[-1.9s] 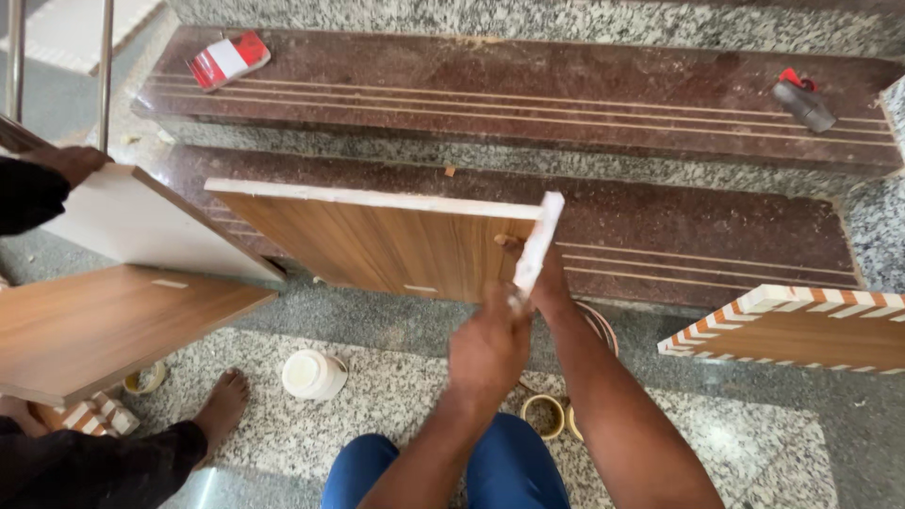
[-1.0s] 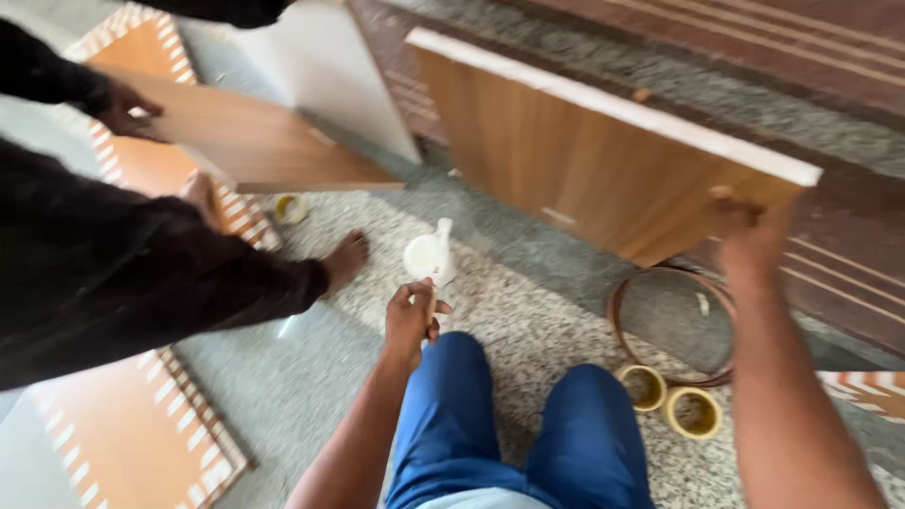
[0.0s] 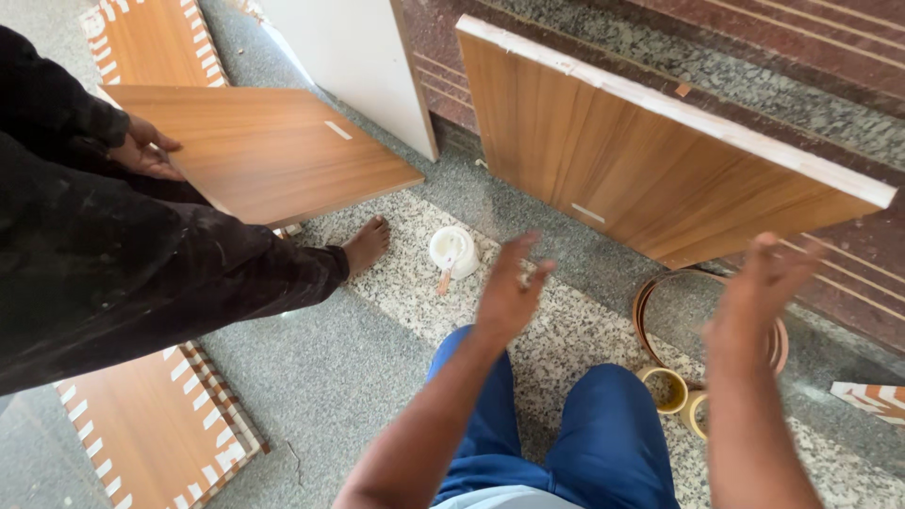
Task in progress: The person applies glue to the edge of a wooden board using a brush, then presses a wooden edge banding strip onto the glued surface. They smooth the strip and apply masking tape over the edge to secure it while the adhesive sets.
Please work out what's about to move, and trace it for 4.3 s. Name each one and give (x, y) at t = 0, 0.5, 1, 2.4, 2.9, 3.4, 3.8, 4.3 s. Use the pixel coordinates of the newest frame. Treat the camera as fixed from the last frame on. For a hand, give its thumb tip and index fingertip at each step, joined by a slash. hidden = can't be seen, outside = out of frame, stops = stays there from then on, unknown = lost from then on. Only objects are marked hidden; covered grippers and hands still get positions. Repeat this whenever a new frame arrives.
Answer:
wood-grain board: (643, 153) (632, 176) (726, 200) outside outside outside outside outside
left hand: (552, 264)/(534, 234) (537, 227)/(502, 207) (541, 136)/(537, 103) outside outside (820, 360)/(837, 319) (483, 107)/(516, 95) (424, 37)/outside
right hand: (761, 235)/(816, 243) (695, 233)/(703, 240) (793, 322)/(825, 314) outside outside outside outside (736, 405)/(711, 404)

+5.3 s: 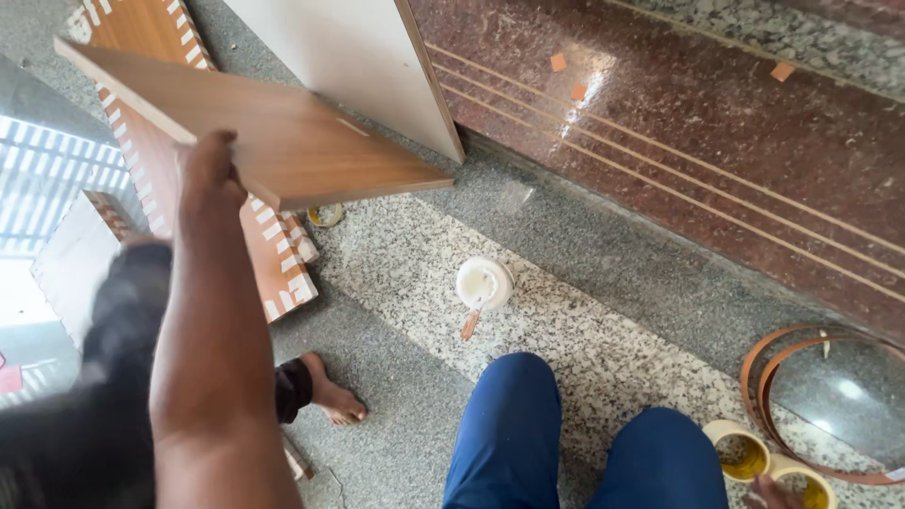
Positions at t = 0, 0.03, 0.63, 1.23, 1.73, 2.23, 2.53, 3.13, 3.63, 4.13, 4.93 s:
flat glue spreader stick: (477, 314) (477, 314) (477, 314) (477, 314) (478, 264) (464, 295) (467, 312) (486, 309) (475, 279) (553, 146) (593, 182)
board with white and wood-grain faces: (269, 134) (273, 138) (419, 197) (734, 283) (790, 274) (768, 244) (783, 226) (796, 233) (791, 230) (821, 236) (835, 254)
left hand: (231, 123)/(216, 122) (240, 130)/(224, 127) (437, 214)/(393, 197) (477, 293)/(467, 284) (464, 263)/(464, 263) (449, 317)/(447, 305) (442, 348)/(443, 339) (462, 353)/(465, 349) (466, 333)/(474, 329) (536, 239)/(527, 204) (588, 280)/(579, 246)
right hand: (752, 438)/(750, 438) (751, 442)/(750, 440) (540, 335)/(567, 258) outside outside outside outside outside outside outside outside

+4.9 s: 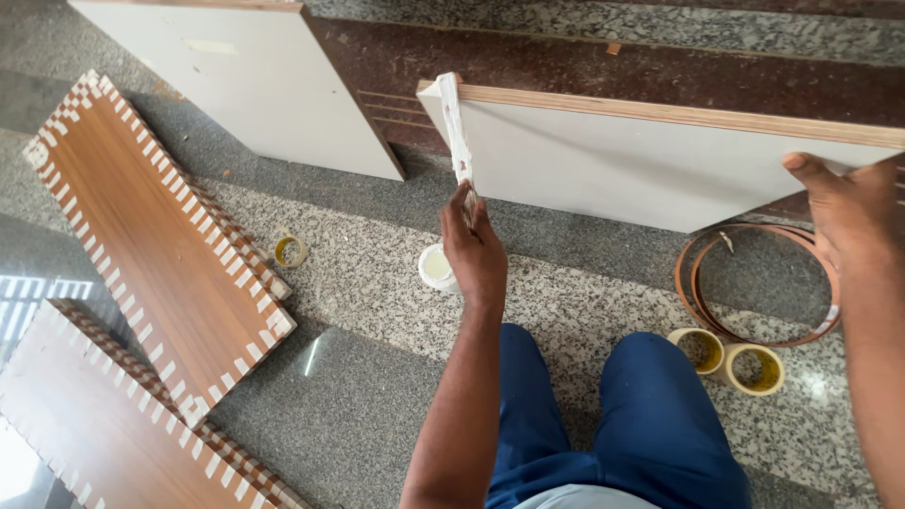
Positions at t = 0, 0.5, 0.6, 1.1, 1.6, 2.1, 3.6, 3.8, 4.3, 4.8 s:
flat glue spreader stick: (457, 137) (485, 154) (498, 162) (403, 106) (442, 123) (392, 105) (499, 139) (402, 97) (483, 116) (457, 104)
board with white and wood-grain faces: (643, 156) (625, 163) (628, 163) (620, 163) (587, 159) (583, 162) (572, 160) (575, 157) (573, 162) (558, 155)
left hand: (477, 206)/(466, 187) (482, 231)/(476, 210) (475, 235)/(473, 217) (386, 171)/(383, 149) (454, 194)/(443, 176) (366, 159)/(366, 144) (451, 200)/(449, 188) (386, 167)/(385, 151) (477, 190)/(471, 173) (423, 169)/(429, 154)
right hand: (777, 165)/(816, 131) (768, 162)/(795, 132) (769, 162)/(795, 132) (763, 162)/(786, 134) (713, 177)/(735, 152) (700, 180)/(725, 155) (689, 179)/(709, 160) (687, 180)/(707, 160) (689, 182)/(705, 165) (668, 194)/(692, 179)

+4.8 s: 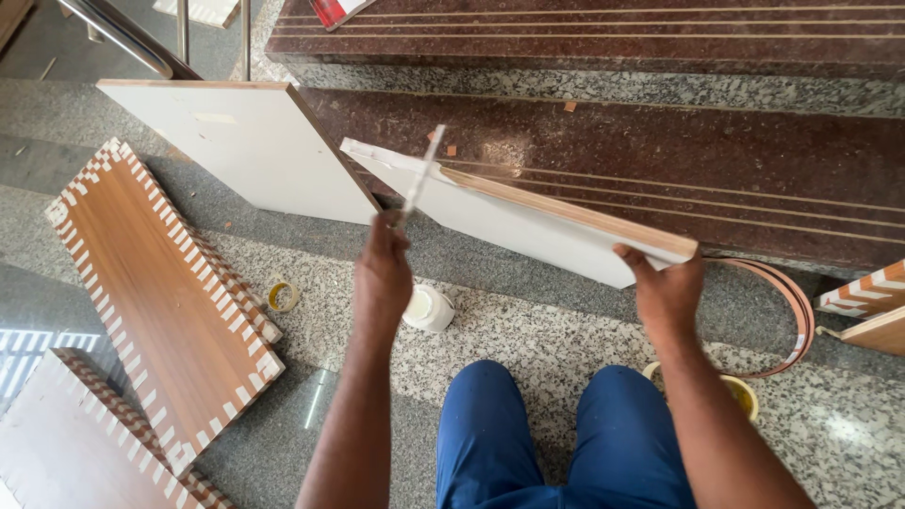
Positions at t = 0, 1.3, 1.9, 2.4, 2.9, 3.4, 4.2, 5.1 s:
flat glue spreader stick: (421, 175) (519, 208) (571, 207) (504, 202) (594, 240) (605, 217) (637, 224) (579, 260)
board with white and wood-grain faces: (516, 215) (511, 215) (509, 216) (497, 212) (495, 215) (500, 214) (494, 209) (503, 216)
left hand: (394, 233)/(400, 220) (513, 276)/(504, 266) (536, 275)/(530, 259) (496, 281)/(493, 267) (567, 310)/(561, 295) (570, 282)/(566, 267) (610, 306)/(601, 291) (525, 330)/(532, 321)
right hand: (617, 247)/(640, 231) (616, 246)/(640, 226) (614, 249)/(633, 230) (605, 256)/(618, 242) (608, 258)/(621, 243) (605, 259)/(620, 242) (605, 257)/(613, 246) (617, 264)/(629, 247)

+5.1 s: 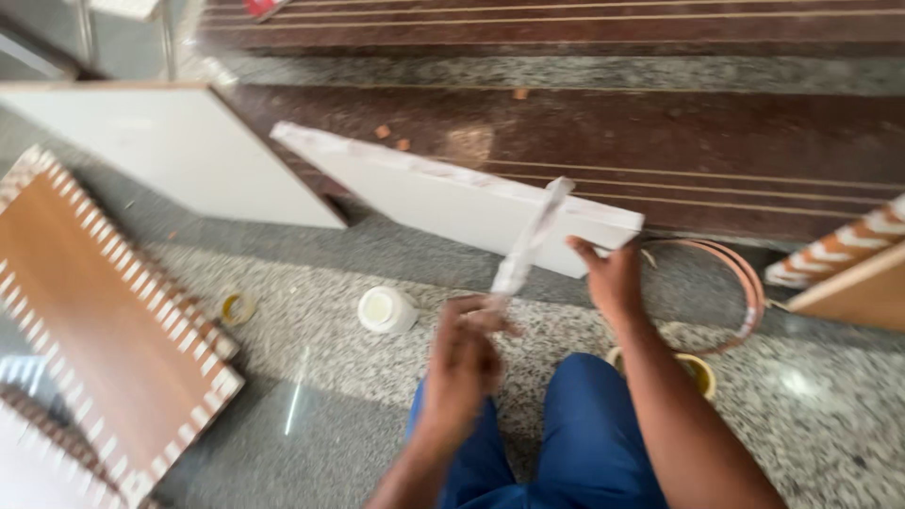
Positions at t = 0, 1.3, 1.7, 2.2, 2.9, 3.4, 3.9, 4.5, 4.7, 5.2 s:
flat glue spreader stick: (530, 240) (364, 344) stops
board with white and wood-grain faces: (452, 201) (452, 214) (469, 207) (464, 212) (484, 203) (483, 204) (477, 204) (474, 208) (450, 203) (485, 198)
left hand: (478, 317)/(486, 307) (355, 180)/(295, 171) (426, 226)/(365, 177) (475, 214)/(393, 188) (397, 206)/(353, 169) (506, 250)/(491, 199) (568, 276)/(552, 213) (630, 318)/(628, 267) (499, 246)/(435, 220) (391, 201)/(340, 151)
right hand: (568, 241)/(580, 222) (578, 248)/(591, 236) (575, 248)/(590, 239) (583, 246)/(595, 235) (589, 243)/(602, 236) (602, 252)/(612, 241) (608, 268)/(638, 241) (629, 273)/(650, 241) (591, 257)/(629, 222) (641, 208)/(662, 184)

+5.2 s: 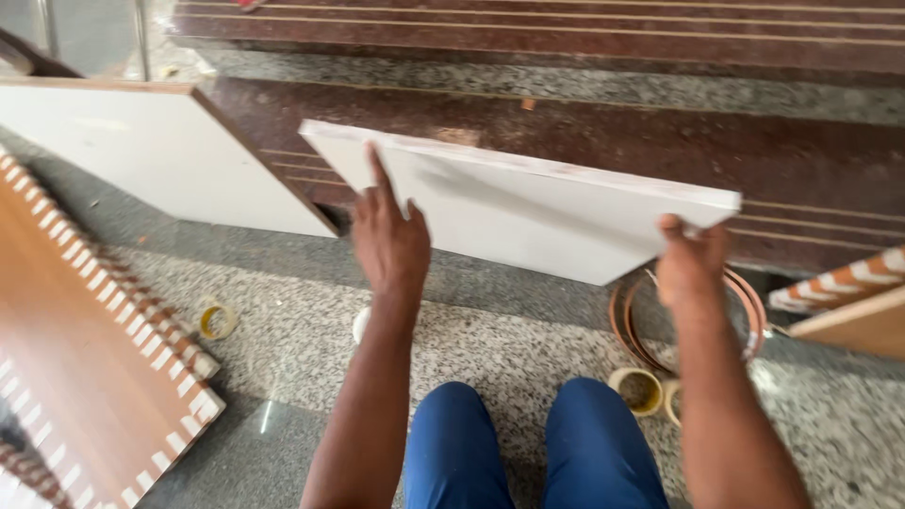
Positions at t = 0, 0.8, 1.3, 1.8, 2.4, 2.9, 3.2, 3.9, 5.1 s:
board with white and wood-grain faces: (509, 201) (521, 163) (515, 161) (518, 214) (514, 214) (521, 188) (538, 173) (501, 217) (522, 217)
left hand: (409, 199)/(364, 143) (406, 183)/(326, 160) (402, 172)/(329, 166) (433, 188)/(369, 159) (406, 197)/(359, 177) (357, 93)/(376, 98) (311, 109)/(345, 98) (292, 184)/(352, 170) (386, 199)/(322, 165)
right hand: (664, 219)/(682, 197) (718, 282)/(720, 288) (562, 279)/(624, 258) (544, 263)/(612, 301) (560, 265)/(622, 297) (562, 240)/(631, 268) (639, 219)/(642, 246) (673, 267)/(607, 254) (624, 323)/(642, 325)

